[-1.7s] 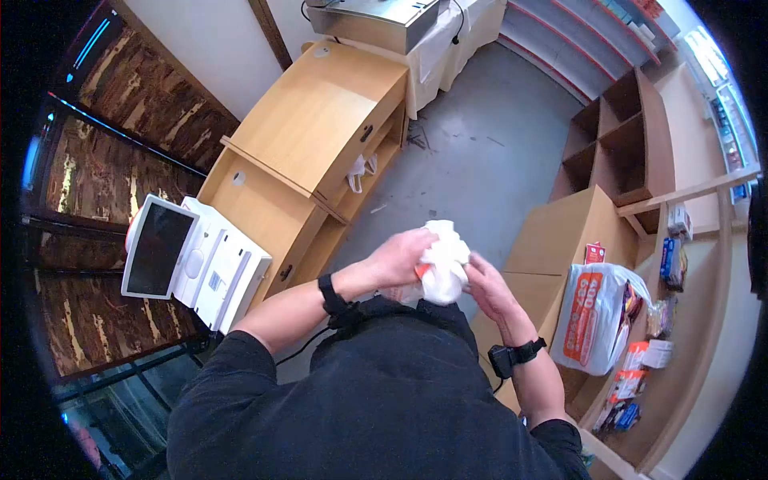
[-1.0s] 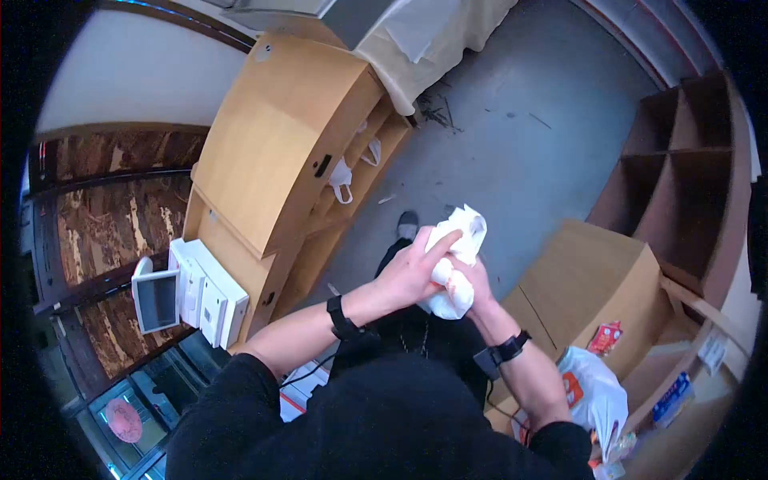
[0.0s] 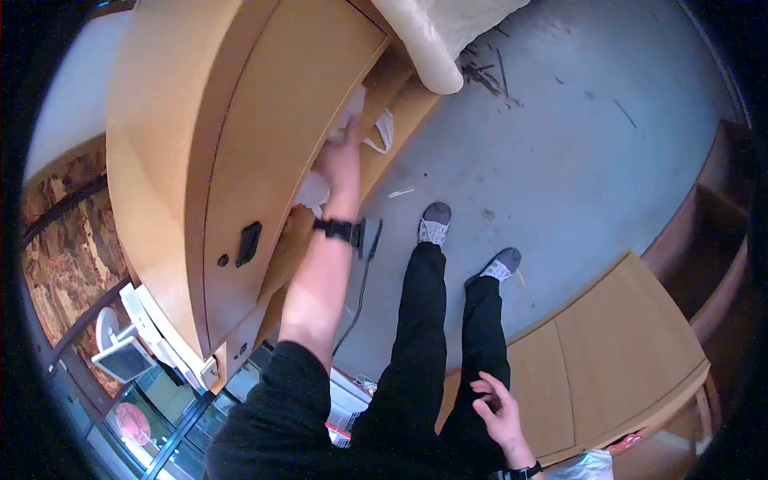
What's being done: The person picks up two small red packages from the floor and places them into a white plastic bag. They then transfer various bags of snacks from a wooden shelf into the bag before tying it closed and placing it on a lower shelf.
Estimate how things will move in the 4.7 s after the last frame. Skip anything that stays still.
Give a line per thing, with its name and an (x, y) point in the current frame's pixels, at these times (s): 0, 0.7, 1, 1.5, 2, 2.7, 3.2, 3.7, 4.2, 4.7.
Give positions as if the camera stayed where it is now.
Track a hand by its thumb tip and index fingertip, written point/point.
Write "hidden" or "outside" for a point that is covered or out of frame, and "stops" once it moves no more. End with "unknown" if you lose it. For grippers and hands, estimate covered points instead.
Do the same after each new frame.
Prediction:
large white shopping bag with orange print: (582, 468) (582, 468) (582, 468) (582, 468) (582, 468) outside outside outside outside outside
left hand: (354, 118)/(306, 118) (331, 158)/(303, 147) (374, 250)/(348, 229) (480, 401)/(495, 373) outside outside unknown
right hand: (471, 403)/(481, 375) (467, 409)/(475, 384) (470, 416)/(478, 394) outside outside outside outside outside outside outside

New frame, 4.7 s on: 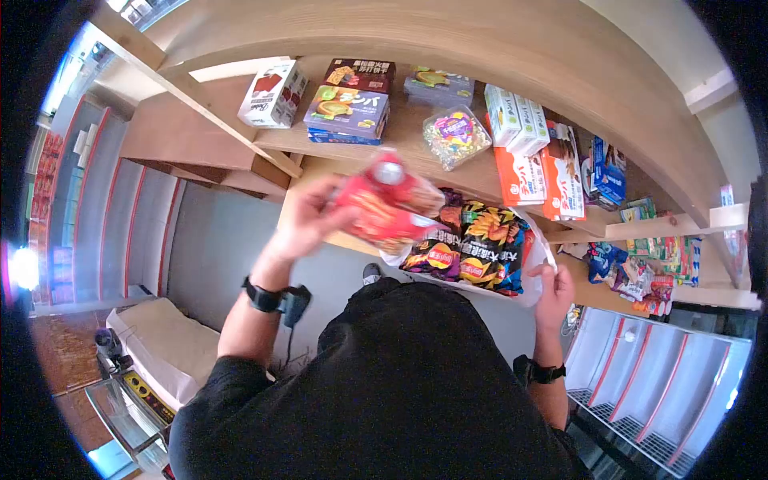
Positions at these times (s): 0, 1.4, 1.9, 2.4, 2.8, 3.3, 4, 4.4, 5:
flat red snack packet: (384, 218) (357, 215) stops
flat red snack packet: (396, 184) (371, 208) stops
bunch of purple, black and blue chip bags: (462, 250) (462, 250) (462, 250) (469, 251) (470, 246) (510, 264) (590, 307) (561, 269) (563, 242)
left hand: (360, 212)/(361, 191) (414, 226)/(409, 214) (413, 215)/(403, 194) (445, 244)/(408, 225) (460, 251)/(445, 229) (501, 281)/(503, 246) (586, 321)/(589, 297) (567, 272)/(562, 266) (582, 268)/(578, 249)
right hand: (545, 266)/(539, 271) (514, 275)/(526, 262) (466, 268)/(461, 259) (496, 264)/(527, 256) (486, 258)/(499, 230) (509, 274)/(522, 239) (588, 325)/(599, 311) (560, 282)/(564, 274) (548, 239)/(552, 232)

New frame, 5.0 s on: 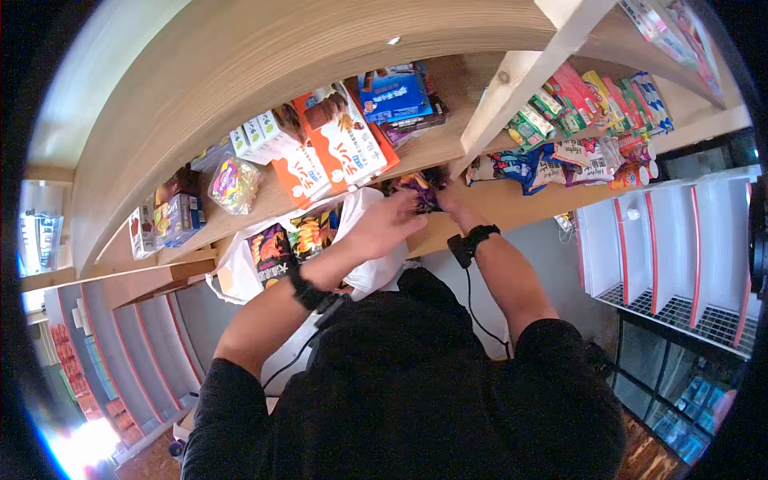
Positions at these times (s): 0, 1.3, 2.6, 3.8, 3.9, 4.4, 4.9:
bunch of purple, black and blue chip bags: (420, 190) (396, 206) stops
bunch of purple, black and yellow chip bags: (288, 245) (295, 261) (225, 266) (169, 301) stops
blue snack bag: hidden hidden (279, 246) (304, 268) (298, 268) (171, 323) (238, 246)
left hand: (423, 222)/(418, 197) (259, 299)/(261, 256) (219, 272)/(229, 264) (266, 303)/(247, 273) (271, 307)/(250, 270) (178, 328)/(181, 312) (228, 260)/(221, 262)
right hand: (428, 185)/(434, 173) (301, 278)/(305, 252) (286, 285)/(292, 277) (309, 263)/(309, 240) (305, 276)/(308, 253) (293, 272)/(303, 262) (302, 268)/(308, 253)

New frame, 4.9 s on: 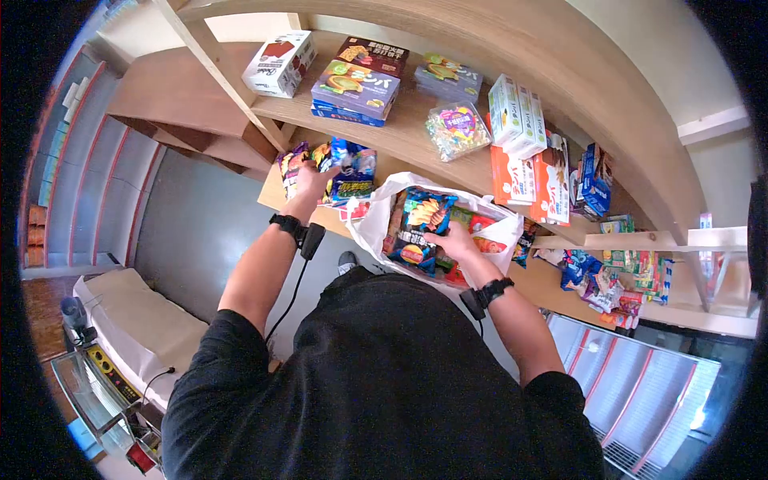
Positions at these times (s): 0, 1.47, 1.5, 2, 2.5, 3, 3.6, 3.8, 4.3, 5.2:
black and blue chip bag: (420, 228) (340, 158) (354, 155) stops
bright red snack bag: (480, 242) (480, 242) (480, 242) (480, 242) (477, 254) (441, 237) (277, 200) (309, 176) (408, 172) (408, 172)
green onion rings bag: hidden hidden hidden hidden hidden (494, 236) (494, 236) (490, 237) (482, 253) (352, 193)
left hand: (338, 172)/(317, 166) (340, 176)/(320, 166) (339, 174)/(321, 164) (401, 243)/(407, 239) (390, 244)/(396, 232) (430, 262)/(446, 190) (249, 200)/(256, 195) (282, 189)/(286, 193) (343, 197)/(343, 193) (323, 189)/(316, 155)
right hand: (426, 237)/(431, 227) (517, 273)/(520, 272) (522, 272)/(525, 273) (441, 254)/(437, 246) (485, 244)/(501, 233) (460, 282)/(451, 270) (455, 265)/(460, 254) (465, 258)/(479, 237) (479, 253)/(491, 248) (459, 239)/(470, 209)

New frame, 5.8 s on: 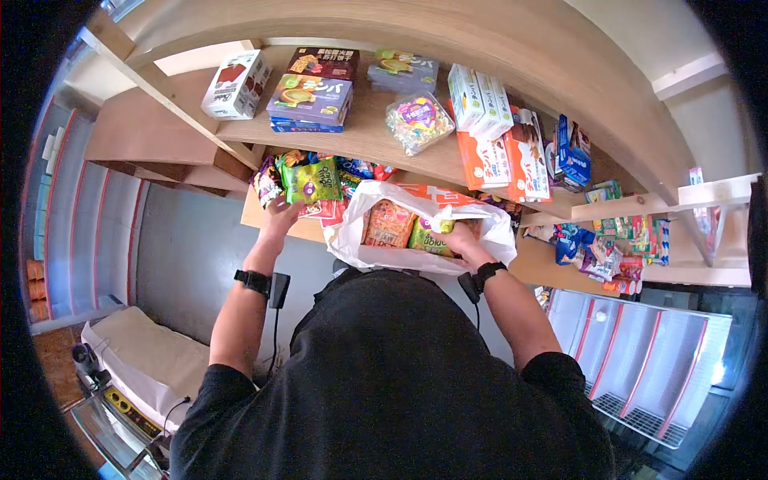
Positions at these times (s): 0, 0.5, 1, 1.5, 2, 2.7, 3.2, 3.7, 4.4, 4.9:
green onion rings bag: (432, 235) (435, 239) (313, 224) (273, 166) (321, 181) stops
orange and yellow snack bag: (389, 224) (389, 224) (389, 224) (389, 224) (388, 232) (412, 225) (269, 223) (307, 163) hidden hidden
orange and black snack bag: hidden hidden hidden (462, 227) (462, 227) (462, 227) (462, 227) (463, 227) (459, 239) (422, 241)
left hand: (299, 201)/(290, 198) (354, 234)/(345, 213) (298, 214)/(306, 199) (275, 179)/(278, 175) (313, 207)/(318, 199) (314, 233)/(303, 195) (263, 239)/(269, 227) (312, 195)/(293, 190) (328, 228)/(320, 219) (363, 232)/(356, 200)
right hand: (431, 235)/(438, 224) (450, 233)/(439, 228) (395, 243)/(384, 227) (412, 239)/(417, 240) (394, 227)/(398, 225) (438, 241)/(440, 227) (420, 251)/(423, 247) (449, 228)/(462, 228) (458, 240)/(468, 233) (440, 261)/(429, 212)

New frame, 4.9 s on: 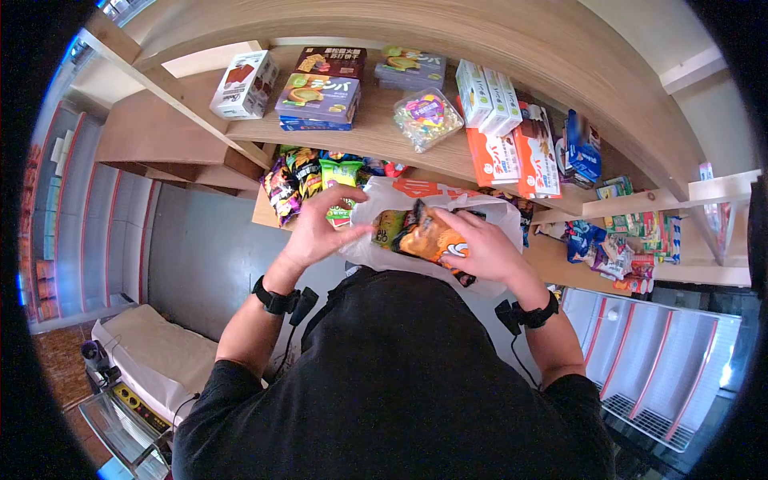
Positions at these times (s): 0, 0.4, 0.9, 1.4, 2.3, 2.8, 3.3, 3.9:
orange and black snack bag: (432, 238) (336, 210) (337, 166) (381, 168) stops
red and black snack bag: (420, 233) (420, 233) (418, 239) (420, 247) (312, 190) hidden hidden hidden
red and black snack bag: hidden hidden hidden hidden (419, 237) (425, 239) (409, 237) (337, 173)
left hand: (372, 229)/(364, 197) (304, 218)/(305, 196) (326, 172)/(329, 172) (349, 235)/(343, 201) (315, 191)/(307, 185) (319, 213)/(314, 205) (393, 244)/(391, 203) (325, 161)/(329, 158)
right hand: (449, 258)/(438, 208) (429, 247)/(438, 215) (421, 251)/(433, 224) (430, 263)/(420, 234) (427, 243)/(438, 239) (419, 227)/(417, 229) (431, 257)/(423, 224) (437, 257)/(447, 251)

